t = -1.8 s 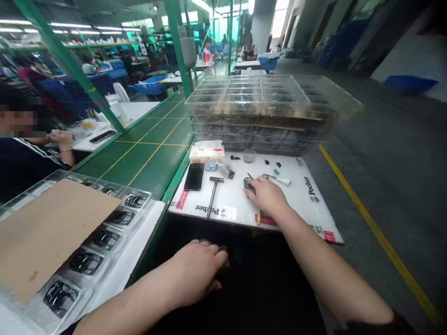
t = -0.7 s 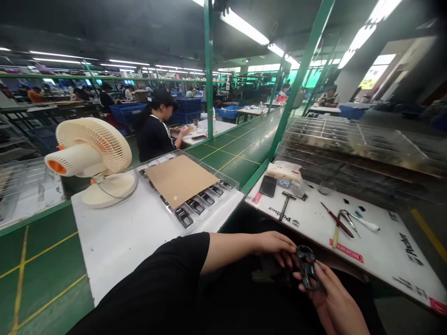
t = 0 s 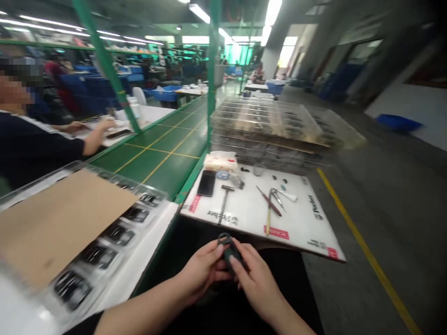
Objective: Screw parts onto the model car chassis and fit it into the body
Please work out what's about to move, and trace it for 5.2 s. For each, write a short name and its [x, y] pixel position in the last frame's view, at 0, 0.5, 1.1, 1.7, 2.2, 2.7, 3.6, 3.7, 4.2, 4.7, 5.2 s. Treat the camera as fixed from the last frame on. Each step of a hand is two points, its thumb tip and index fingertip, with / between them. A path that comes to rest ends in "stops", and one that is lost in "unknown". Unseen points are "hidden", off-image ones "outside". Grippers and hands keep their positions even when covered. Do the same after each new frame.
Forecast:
dark green model car body shell: [229, 253] [238, 193] [254, 164] [253, 165] [258, 165] [263, 165] stops
small file with dark red wooden handle: [269, 201] [268, 200] [270, 207] [273, 204] [284, 184] [278, 184] stops
left hand: [226, 243]/[235, 243] [233, 184]/[244, 185] [250, 159]/[257, 155] [248, 160]/[256, 156] [255, 161]/[261, 159] [262, 161]/[264, 163] [263, 161]/[264, 164] [263, 161]/[264, 164] [263, 160]/[264, 164] [265, 161]/[270, 161] [265, 162]/[270, 162]
right hand: [233, 256]/[227, 240] [276, 195]/[275, 199] [271, 193]/[271, 197] [271, 198]/[277, 201] [282, 177]/[283, 182] [278, 176]/[276, 172] stops

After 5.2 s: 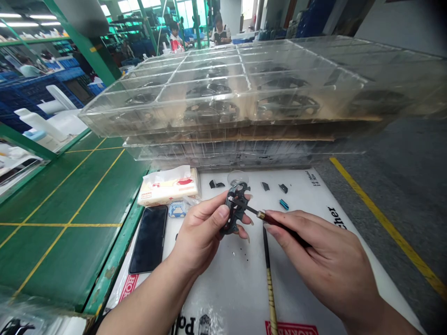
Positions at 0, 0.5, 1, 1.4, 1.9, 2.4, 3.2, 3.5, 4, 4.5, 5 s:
left hand: [233, 206]/[244, 196] [232, 206]/[244, 196] [232, 207]/[242, 195] [229, 204]/[244, 199] [234, 208]/[245, 194] [235, 210]/[243, 195] [237, 209]/[244, 195] [236, 208]/[245, 197] [234, 207]/[249, 202] [233, 207]/[250, 205] [236, 209]/[246, 197]

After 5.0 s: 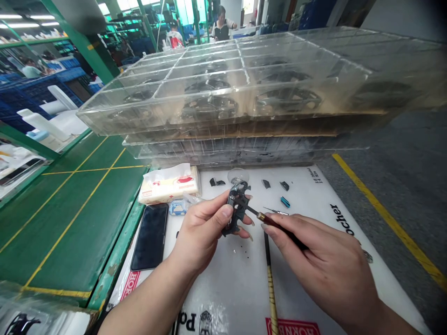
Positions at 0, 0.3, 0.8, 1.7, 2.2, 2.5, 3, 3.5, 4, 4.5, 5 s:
dark green model car body shell: [235, 207] [235, 206] [235, 211] [235, 206] [236, 209] [235, 205] [225, 202] [229, 208] [231, 213] stops
small file with dark red wooden handle: [275, 224] [274, 224] [276, 224] [274, 224] [275, 224] [276, 225] [274, 227] [271, 233] [277, 237] [276, 236] [281, 237]
left hand: [235, 207]/[245, 194] [235, 207]/[242, 191] [231, 205]/[249, 202] [233, 208]/[242, 193] [233, 205]/[249, 199] [234, 211]/[243, 197] [234, 212]/[226, 185] [241, 228]/[224, 192] [240, 230]/[228, 194] [238, 229]/[223, 197] [239, 231]/[227, 197]
right hand: [273, 223]/[262, 218] [272, 224]/[260, 218] [272, 224]/[264, 218] [272, 223]/[262, 219] [271, 223]/[261, 218] [273, 223]/[261, 222] [273, 228]/[262, 215] [274, 238]/[257, 216] [280, 241]/[260, 220] [285, 241]/[265, 222] [293, 243]/[266, 223]

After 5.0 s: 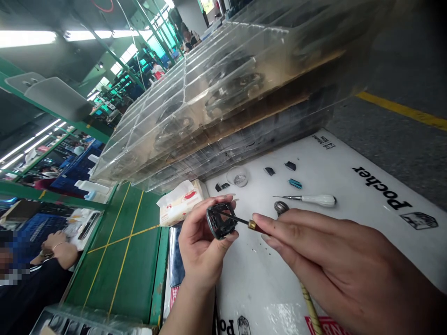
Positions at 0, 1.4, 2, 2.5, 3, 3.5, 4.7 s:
left hand: [235, 234]/[212, 206] [237, 230]/[217, 200] [238, 231]/[216, 201] [236, 226]/[214, 202] [226, 245]/[209, 203] [224, 243]/[208, 205] [227, 245]/[212, 206]
right hand: [283, 236]/[252, 222] [278, 231]/[250, 217] [275, 232]/[247, 218] [273, 231]/[249, 216] [274, 229]/[249, 215] [271, 230]/[250, 219] [276, 227]/[250, 221]

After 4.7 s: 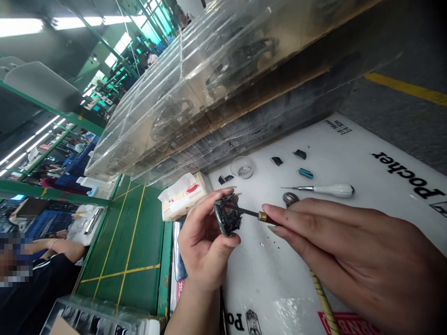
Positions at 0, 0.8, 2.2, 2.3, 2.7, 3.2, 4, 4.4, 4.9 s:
dark green model car body shell: [228, 214] [228, 215] [188, 201] [188, 208] [240, 221] [265, 231] [266, 242] [265, 249] [266, 244]
small file with dark red wooden handle: [277, 221] [277, 223] [290, 204] [301, 204] [304, 216] [317, 257] [333, 276] [329, 283] [329, 275]
left hand: [235, 241]/[216, 199] [235, 242]/[218, 198] [178, 210]/[183, 193] [166, 209]/[186, 193] [234, 205]/[245, 197] [268, 237]/[270, 204] [262, 242]/[267, 209] stops
right hand: [291, 221]/[260, 214] [287, 222]/[258, 211] [294, 204]/[274, 193] [305, 203]/[279, 190] [305, 227]/[289, 205] [272, 208]/[283, 223] [272, 219]/[290, 230] [271, 247]/[276, 231] [266, 230]/[284, 235]

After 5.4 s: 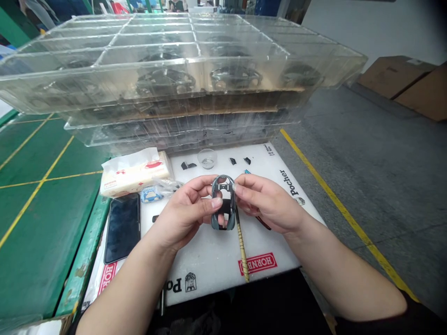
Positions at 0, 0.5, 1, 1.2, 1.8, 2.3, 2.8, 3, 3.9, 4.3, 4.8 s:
left hand: [225, 201]/[227, 182] [229, 211]/[230, 186] [223, 201]/[223, 180] [222, 199]/[221, 178] [222, 197]/[223, 178] [218, 196]/[222, 177] [221, 197]/[224, 179] [224, 202]/[228, 183] [224, 202]/[227, 183] [218, 197]/[223, 179] [221, 198]/[226, 182]
right hand: [231, 185]/[236, 197] [234, 185]/[245, 203] [234, 187]/[240, 204] [233, 192]/[238, 202] [229, 196]/[239, 201] [233, 192]/[238, 202] [225, 203]/[234, 199] [231, 189]/[231, 197] [233, 186]/[235, 196] [227, 196]/[227, 191] [228, 200]/[230, 197]

